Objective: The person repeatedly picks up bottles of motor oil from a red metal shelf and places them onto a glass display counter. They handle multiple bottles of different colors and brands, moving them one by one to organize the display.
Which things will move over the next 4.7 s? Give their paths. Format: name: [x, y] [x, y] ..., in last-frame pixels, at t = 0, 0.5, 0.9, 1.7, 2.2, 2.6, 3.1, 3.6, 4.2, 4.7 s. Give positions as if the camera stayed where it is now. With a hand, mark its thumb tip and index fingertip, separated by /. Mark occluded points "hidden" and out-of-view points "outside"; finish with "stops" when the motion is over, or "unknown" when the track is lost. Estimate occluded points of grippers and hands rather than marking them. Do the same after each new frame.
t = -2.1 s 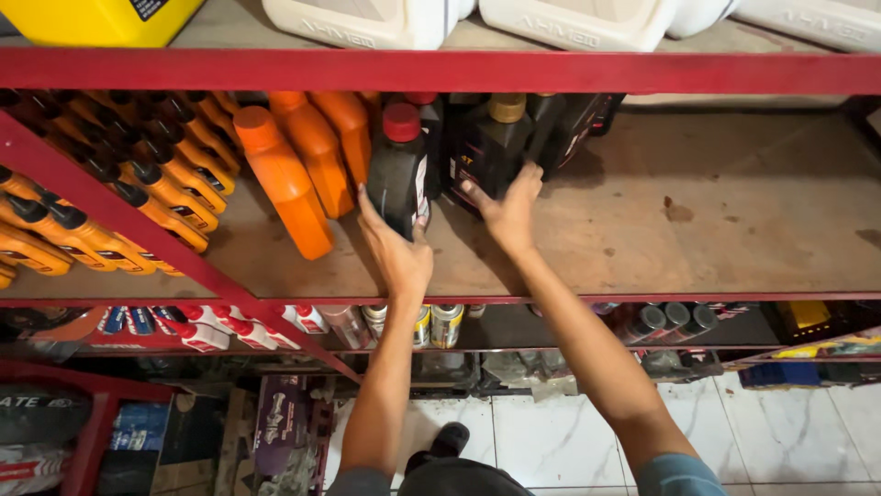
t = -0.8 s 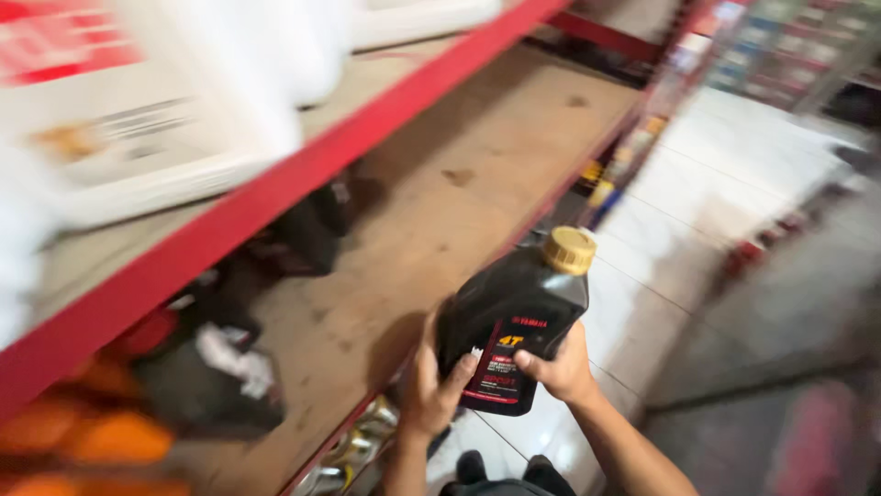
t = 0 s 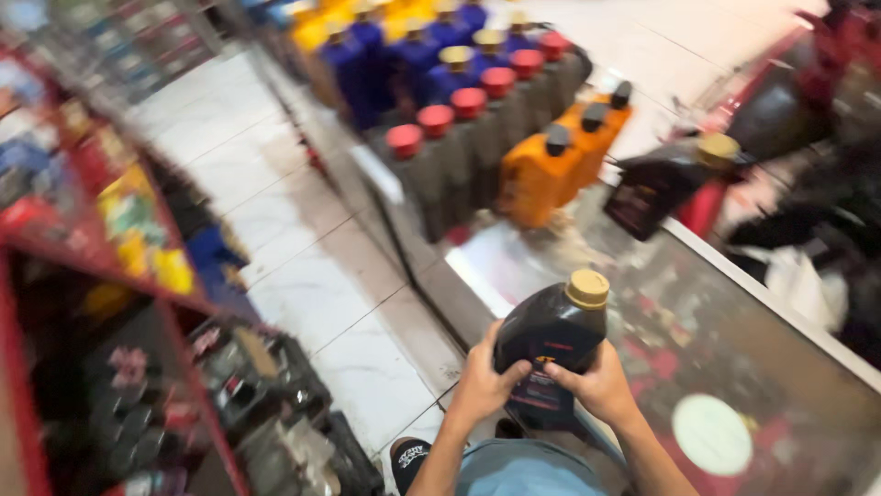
black oil bottle with gold cap: [551, 351] [617, 282] [633, 209] [627, 202] [701, 252] stops
left hand: [532, 365]/[514, 321] [575, 299]/[579, 252] [566, 275]/[565, 239] [558, 267]/[557, 242] [501, 312]/[488, 291] [407, 454]/[385, 443] outside outside unknown
right hand: [548, 370]/[558, 330] [583, 314]/[615, 293] [609, 243]/[659, 229] [607, 242]/[650, 232] [545, 263]/[555, 251] [522, 285]/[530, 272] [359, 390]/[356, 373] outside unknown

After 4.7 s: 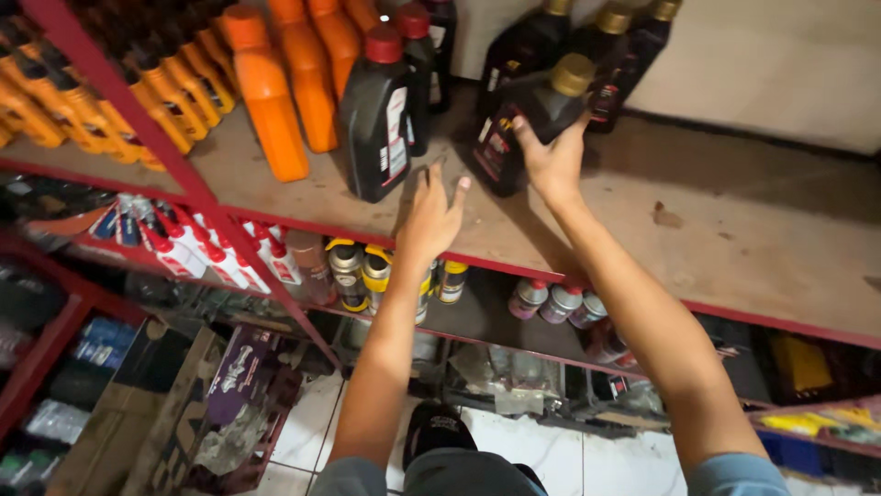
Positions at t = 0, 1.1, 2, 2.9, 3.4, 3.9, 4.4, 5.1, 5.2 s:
black oil bottle with gold cap: [530, 131] [682, 485] outside outside hidden hidden hidden hidden hidden
black oil bottle with gold cap: [600, 72] [600, 72] [600, 72] [600, 72] [600, 72] [600, 72] [600, 72] [659, 127] [666, 133]
left hand: [465, 182]/[439, 159] [588, 477]/[595, 413] outside outside outside outside [631, 418]/[643, 390] [629, 302]/[610, 252] [630, 291]/[609, 244]
right hand: [519, 120]/[572, 92] outside/[754, 492] outside outside outside outside outside [672, 159]/[675, 153] [666, 161]/[670, 153]

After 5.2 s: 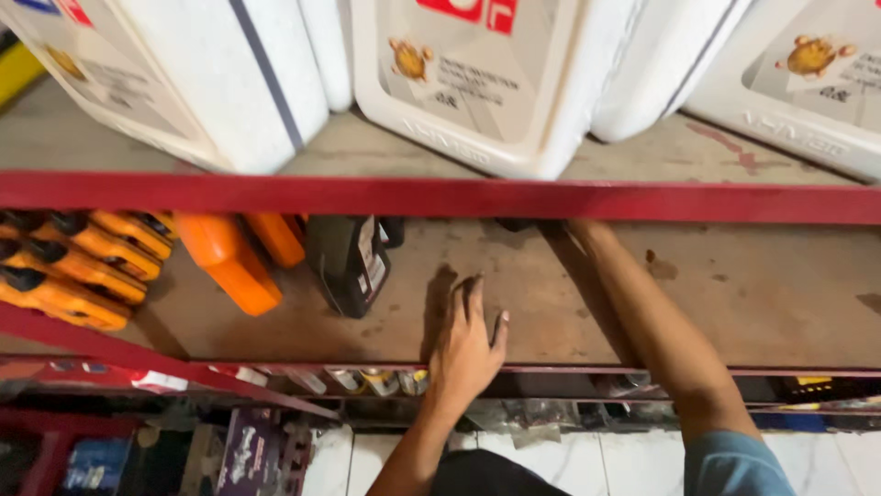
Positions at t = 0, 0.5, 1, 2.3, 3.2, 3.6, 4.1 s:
black oil bottle with gold cap: [534, 195] [538, 174] [529, 216] outside outside outside outside
left hand: [504, 315]/[476, 275] [502, 294]/[457, 247] [514, 284]/[472, 215] outside outside outside outside
right hand: [547, 175]/[551, 166] [537, 178]/[541, 158] [536, 223]/[540, 188] outside outside outside outside

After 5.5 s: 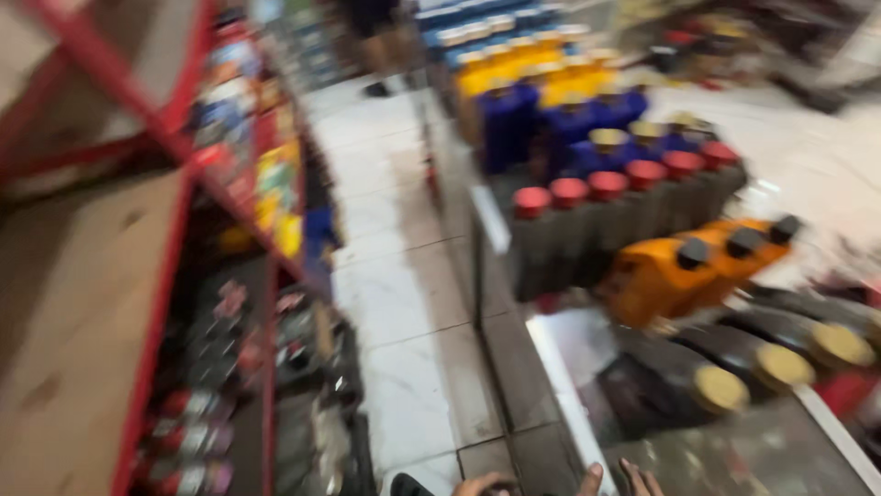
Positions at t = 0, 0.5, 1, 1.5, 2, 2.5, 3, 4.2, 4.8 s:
black oil bottle with gold cap: hidden outside outside outside outside outside [163, 491] [609, 408] [621, 381]
left hand: [511, 481]/[515, 472] outside outside outside outside outside outside [596, 430]/[610, 372] [594, 393]/[631, 322]
right hand: [614, 439]/[642, 437] [409, 414]/[410, 403] outside outside outside outside outside/[110, 445] [588, 437]/[646, 423] [580, 402]/[610, 400]

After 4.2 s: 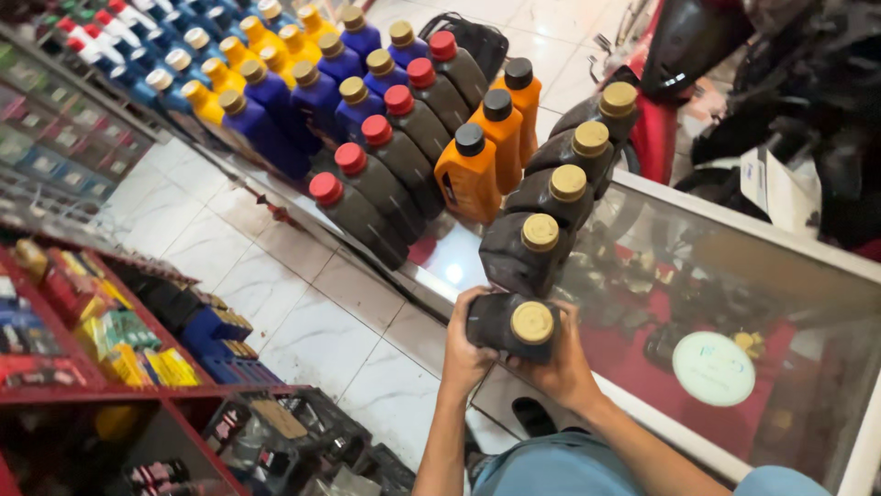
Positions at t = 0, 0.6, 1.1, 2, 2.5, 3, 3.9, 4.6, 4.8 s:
black oil bottle with gold cap: [509, 325] [507, 294] [505, 296] [466, 214] stops
left hand: [511, 358]/[486, 299] [491, 325]/[472, 242] [488, 322]/[484, 247] [432, 455]/[384, 454] outside outside outside outside outside
right hand: [513, 362]/[539, 314] [492, 333]/[509, 311] [487, 326]/[528, 294] [402, 417]/[395, 402] outside outside outside outside outside

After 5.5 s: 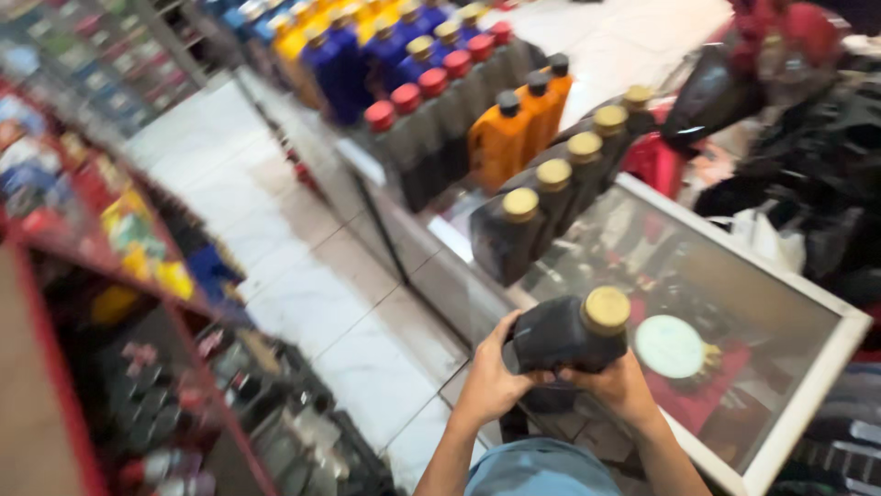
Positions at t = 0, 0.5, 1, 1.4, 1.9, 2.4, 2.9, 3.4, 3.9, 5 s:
black oil bottle with gold cap: [564, 335] [637, 299] [665, 217] [666, 171] [663, 173] hidden hidden hidden hidden [686, 79]
black oil bottle with red cap and white label: outside outside outside outside outside outside outside outside outside [676, 239]
left hand: [553, 377]/[526, 312] [612, 322]/[615, 265] [591, 281]/[600, 243] [589, 276]/[597, 252] [575, 271]/[575, 253] [403, 363]/[402, 359] outside outside outside [611, 275]/[597, 246]
right hand: [559, 374]/[565, 337] [610, 353]/[616, 336] [637, 249]/[660, 233] [636, 208]/[682, 181] [630, 208]/[670, 184] [504, 263]/[526, 224] [312, 441]/[272, 410] outside outside [659, 249]/[692, 224]

